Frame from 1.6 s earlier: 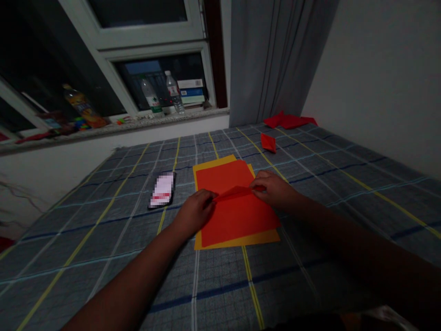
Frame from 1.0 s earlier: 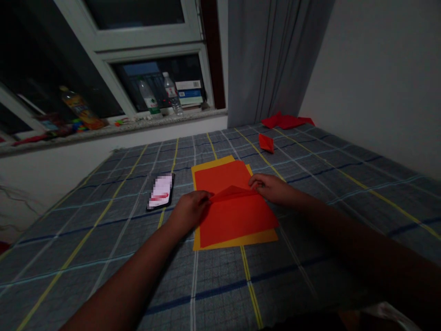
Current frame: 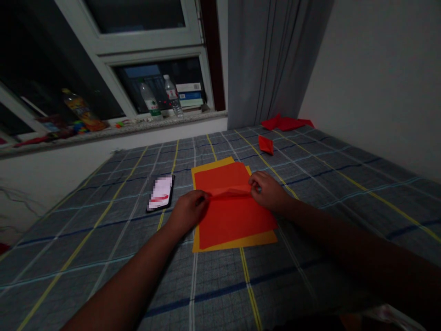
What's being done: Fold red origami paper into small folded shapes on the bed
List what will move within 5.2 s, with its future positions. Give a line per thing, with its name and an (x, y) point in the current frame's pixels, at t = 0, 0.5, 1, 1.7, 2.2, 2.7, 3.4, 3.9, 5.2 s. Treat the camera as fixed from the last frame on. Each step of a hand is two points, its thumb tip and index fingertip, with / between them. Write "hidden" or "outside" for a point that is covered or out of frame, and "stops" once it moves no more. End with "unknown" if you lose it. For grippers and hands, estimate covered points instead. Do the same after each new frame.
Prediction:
left hand: (207, 201)/(210, 200) (207, 200)/(209, 200) (207, 200)/(210, 199) (204, 197)/(208, 193) (205, 196)/(209, 192) (203, 198)/(201, 195) (205, 200)/(200, 203) (206, 201)/(203, 197) (206, 200)/(201, 199)
right hand: (255, 188)/(250, 187) (250, 191)/(246, 188) (249, 192)/(243, 185) (247, 188)/(244, 188) (245, 189)/(243, 191) (249, 190)/(247, 193) (249, 191)/(252, 188) (252, 191)/(248, 191) (250, 198)/(247, 199)

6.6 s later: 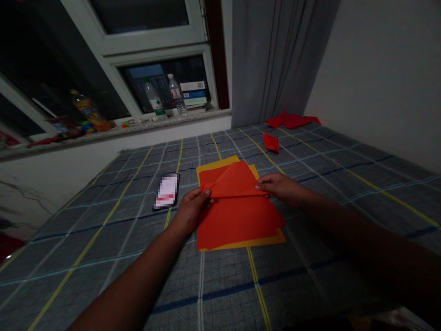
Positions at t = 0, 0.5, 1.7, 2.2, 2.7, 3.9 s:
left hand: (212, 192)/(212, 195) (214, 190)/(209, 184) (216, 193)/(217, 193) (214, 192)/(210, 188) (208, 187)/(210, 188) (212, 202)/(214, 199)
right hand: (254, 189)/(256, 190) (256, 183)/(256, 182) (256, 178)/(257, 179) (255, 184)/(256, 181) (254, 184)/(255, 182) (257, 191)/(258, 185)

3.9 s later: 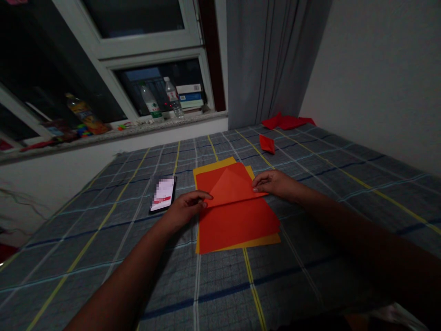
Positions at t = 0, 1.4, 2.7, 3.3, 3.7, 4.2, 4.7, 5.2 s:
red origami paper piece: (231, 188) (231, 195) (234, 201) (232, 197) (241, 201) (229, 203) (228, 202) (231, 199)
left hand: (208, 204)/(211, 201) (211, 213)/(217, 198) (242, 224)/(225, 186) (237, 216)/(220, 183) (246, 223)/(227, 181) (215, 203)/(221, 186) (214, 199)/(218, 190) (219, 202)/(220, 193)
right hand: (253, 192)/(254, 187) (264, 204)/(251, 190) (236, 216)/(227, 190) (236, 212)/(229, 195) (238, 208)/(228, 191) (240, 196)/(236, 184) (241, 194)/(236, 186) (241, 196)/(243, 190)

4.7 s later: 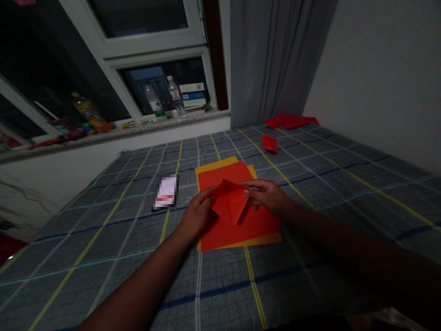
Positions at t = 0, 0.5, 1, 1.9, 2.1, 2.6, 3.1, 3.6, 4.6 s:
red origami paper piece: (229, 200) (232, 197) (234, 202) (233, 206) (232, 207) (231, 208) (231, 207) (231, 208) (235, 209)
left hand: (216, 197)/(220, 188) (221, 200)/(222, 191) (225, 207)/(225, 192) (232, 213)/(230, 202) (228, 208)/(231, 205) (220, 223)/(225, 203) (224, 214)/(224, 205) (211, 202)/(221, 201) (222, 207)/(228, 208)
right hand: (243, 193)/(237, 185) (243, 195)/(245, 189) (245, 203)/(241, 196) (239, 218)/(235, 205) (241, 215)/(235, 208) (251, 221)/(236, 210) (254, 213)/(237, 208) (254, 212)/(238, 209) (250, 205)/(240, 200)

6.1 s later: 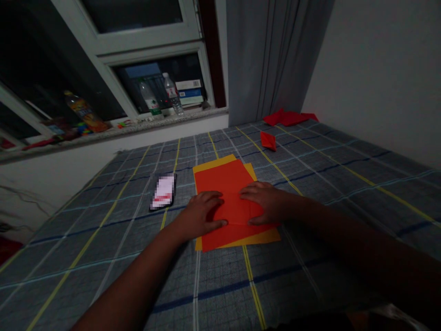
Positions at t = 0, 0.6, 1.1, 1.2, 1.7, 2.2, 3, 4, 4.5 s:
left hand: (226, 223)/(226, 205) (235, 235)/(231, 209) (228, 222)/(234, 213) (225, 220)/(232, 212) (217, 209)/(223, 206) (217, 204)/(217, 205) (212, 207)/(211, 210) (212, 207)/(221, 201) (237, 228)/(235, 203)
right hand: (250, 225)/(239, 199) (248, 234)/(239, 219) (242, 212)/(238, 215) (242, 209)/(239, 213) (248, 204)/(242, 205) (245, 203)/(246, 204) (247, 197)/(250, 201) (246, 198)/(250, 199) (246, 196)/(249, 197)

